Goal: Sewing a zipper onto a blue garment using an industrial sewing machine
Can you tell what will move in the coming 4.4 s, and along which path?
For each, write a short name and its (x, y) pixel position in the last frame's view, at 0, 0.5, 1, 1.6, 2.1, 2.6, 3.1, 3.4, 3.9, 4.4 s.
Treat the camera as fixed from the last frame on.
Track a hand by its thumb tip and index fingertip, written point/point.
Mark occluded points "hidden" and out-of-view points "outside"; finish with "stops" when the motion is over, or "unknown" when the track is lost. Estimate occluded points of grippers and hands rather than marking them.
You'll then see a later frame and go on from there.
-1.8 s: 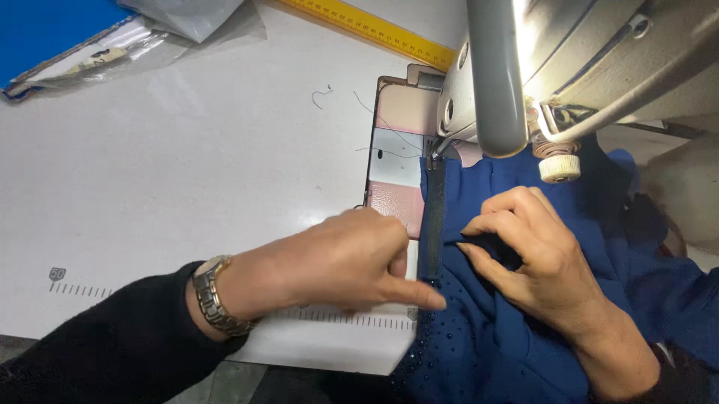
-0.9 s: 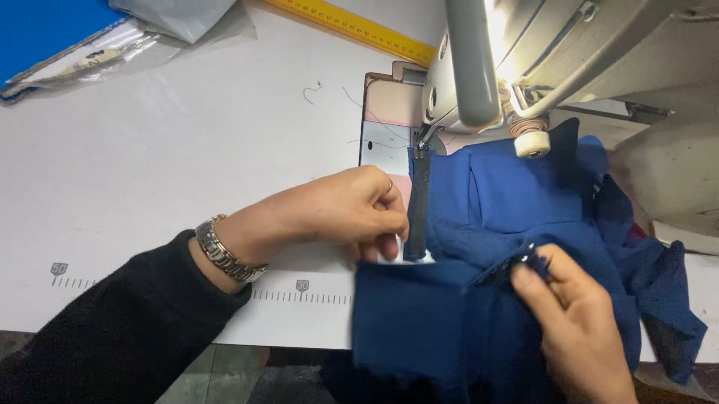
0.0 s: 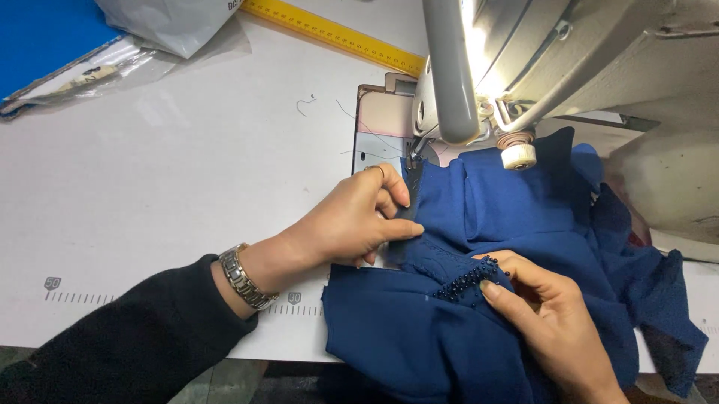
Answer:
blue beaded garment: (511, 269) (511, 269) (512, 266) (515, 261) (514, 261) (515, 260) (514, 260) (514, 260) (509, 264) (486, 260)
dark zipper strip with blue edging: (409, 213) (412, 213) (411, 209) (408, 211) (410, 211) (413, 211) (413, 212) (412, 212) (409, 208) (381, 204)
left hand: (424, 228)/(400, 205) (424, 252)/(399, 244) (428, 253)/(414, 247) (401, 286)/(385, 245) (393, 272)/(387, 246) (403, 268)/(386, 250) (401, 268)/(387, 250) (403, 267)/(386, 249) (399, 264)/(386, 245) (368, 257)/(375, 238)
right hand: (484, 287)/(469, 282) (489, 280)/(509, 301) (438, 230)/(424, 216) (434, 206)/(424, 201) (464, 219)/(449, 232) (438, 203)/(425, 196) (464, 215)/(441, 215) (439, 205)/(434, 204) (430, 212)/(424, 208) (600, 244)/(591, 239)

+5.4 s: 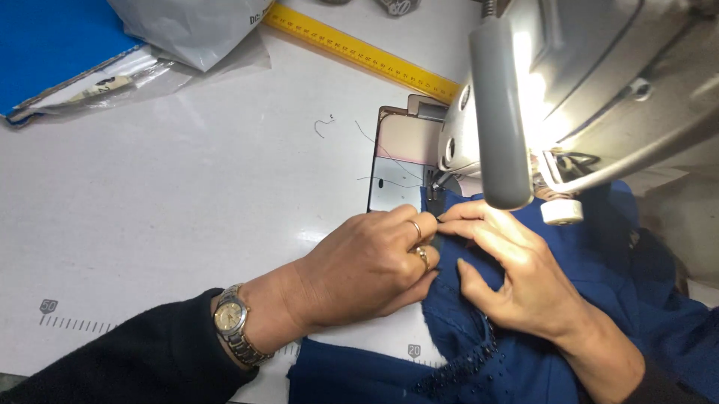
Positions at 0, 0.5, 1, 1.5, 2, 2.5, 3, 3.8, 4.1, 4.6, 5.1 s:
blue beaded garment: (545, 309) (519, 296) (523, 286) (520, 276) (525, 275) (528, 276) (522, 272) (519, 265) (520, 265) (516, 266) (513, 261)
dark zipper strip with blue edging: (434, 236) (452, 228) (447, 232) (443, 241) (434, 249) (442, 245) (450, 245) (439, 248) (434, 245) stops
left hand: (439, 269)/(403, 270) (403, 223)/(381, 225) (403, 290)/(403, 240) (401, 290)/(391, 247) (400, 293)/(402, 240) (401, 293)/(405, 236) (399, 293)/(405, 236) (399, 287)/(406, 238) stops
right hand: (460, 260)/(440, 229) (431, 228)/(424, 223) (428, 229)/(426, 223) (428, 237)/(431, 235) (427, 247)/(423, 224) (430, 242)/(423, 227) (433, 236)/(436, 235) (426, 244)/(427, 222) (422, 241)/(418, 227) stops

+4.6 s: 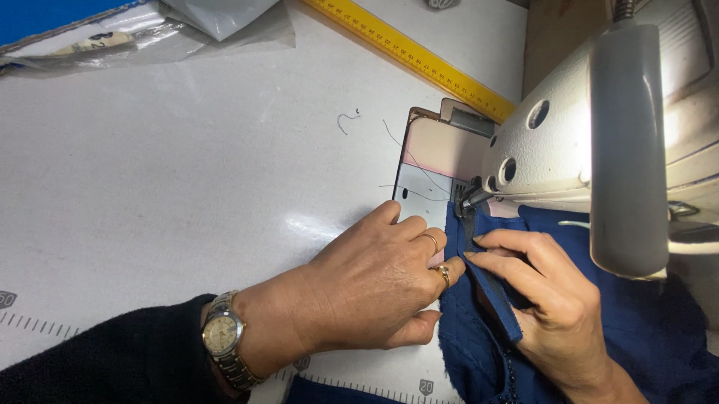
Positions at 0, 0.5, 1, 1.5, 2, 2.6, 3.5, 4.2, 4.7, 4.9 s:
left hand: (435, 318)/(439, 269) (435, 315)/(445, 266) (436, 314)/(436, 274) (435, 313)/(431, 278) (434, 313)/(422, 283) (439, 292)/(431, 270) (442, 289)/(440, 261) (443, 284)/(449, 255) (444, 282)/(458, 247) (444, 279)/(461, 246)
right hand: (476, 273)/(471, 256) (475, 271)/(473, 260) (471, 271)/(472, 258) (471, 272)/(470, 259) (471, 276)/(470, 261) (474, 278)/(470, 265) (484, 271)/(475, 235) (485, 274)/(472, 255) (482, 282)/(470, 260) (485, 282)/(468, 259)

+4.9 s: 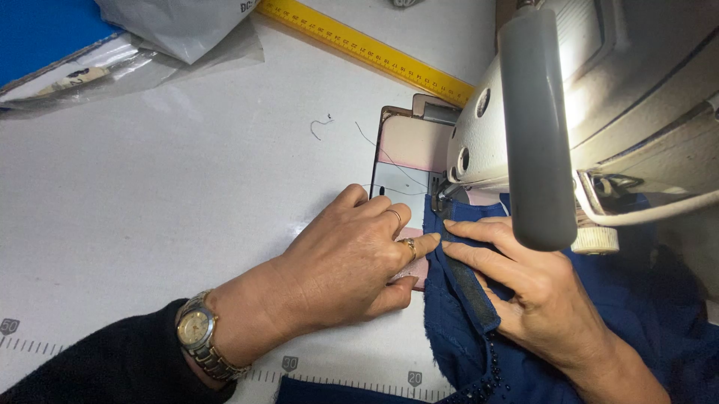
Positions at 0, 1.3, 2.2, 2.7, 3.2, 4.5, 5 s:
left hand: (421, 270)/(437, 237) (425, 278)/(408, 265) (420, 269)/(420, 260) (422, 284)/(431, 247) stops
right hand: (460, 269)/(442, 248) (457, 272)/(448, 248) (459, 267)/(446, 249) (463, 259)/(451, 237) stops

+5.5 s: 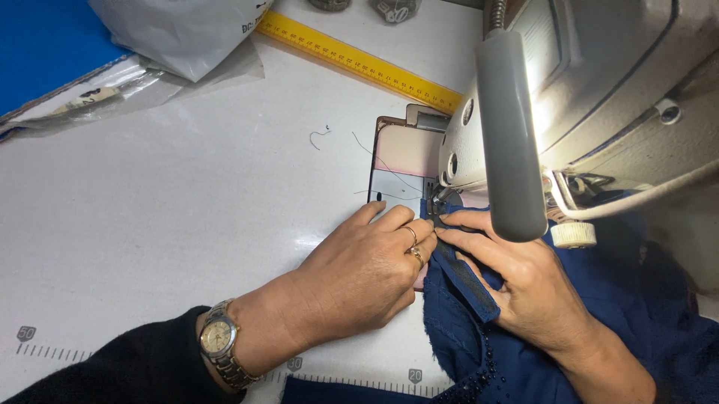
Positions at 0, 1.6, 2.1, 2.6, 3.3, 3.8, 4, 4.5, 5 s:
blue beaded garment: (550, 310) (572, 327) (574, 337) (542, 322) (566, 338) (577, 339) stops
dark zipper strip with blue edging: (456, 268) (444, 272) (440, 275) (428, 266) (439, 268) stops
left hand: (416, 285)/(427, 248) (425, 279)/(438, 240) (412, 279)/(439, 235) (405, 273)/(428, 235) (417, 278)/(436, 234) (423, 276)/(439, 235) (426, 278)/(439, 235) (423, 273)/(436, 235) (425, 275)/(433, 235)

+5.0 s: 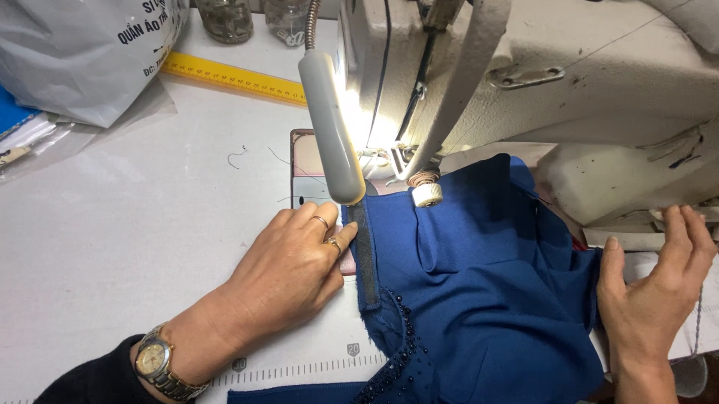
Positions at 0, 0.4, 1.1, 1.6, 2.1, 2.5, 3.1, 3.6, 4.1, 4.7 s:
left hand: (352, 263)/(354, 227) (345, 262)/(357, 223) (351, 264)/(355, 225) (348, 266)/(356, 225) (349, 264)/(356, 223) (348, 264)/(356, 225) (352, 264)/(356, 225) (352, 265)/(352, 233) (350, 268)/(346, 247) (345, 267)/(355, 226)
right hand: (620, 241)/(672, 208) (619, 241)/(672, 207) (618, 240)/(669, 208) (618, 240)/(672, 208) (618, 241)/(670, 207) (617, 241)/(670, 208) (618, 241)/(670, 208) (630, 245)/(637, 227) (630, 243)/(637, 225) (412, 262)/(395, 243)

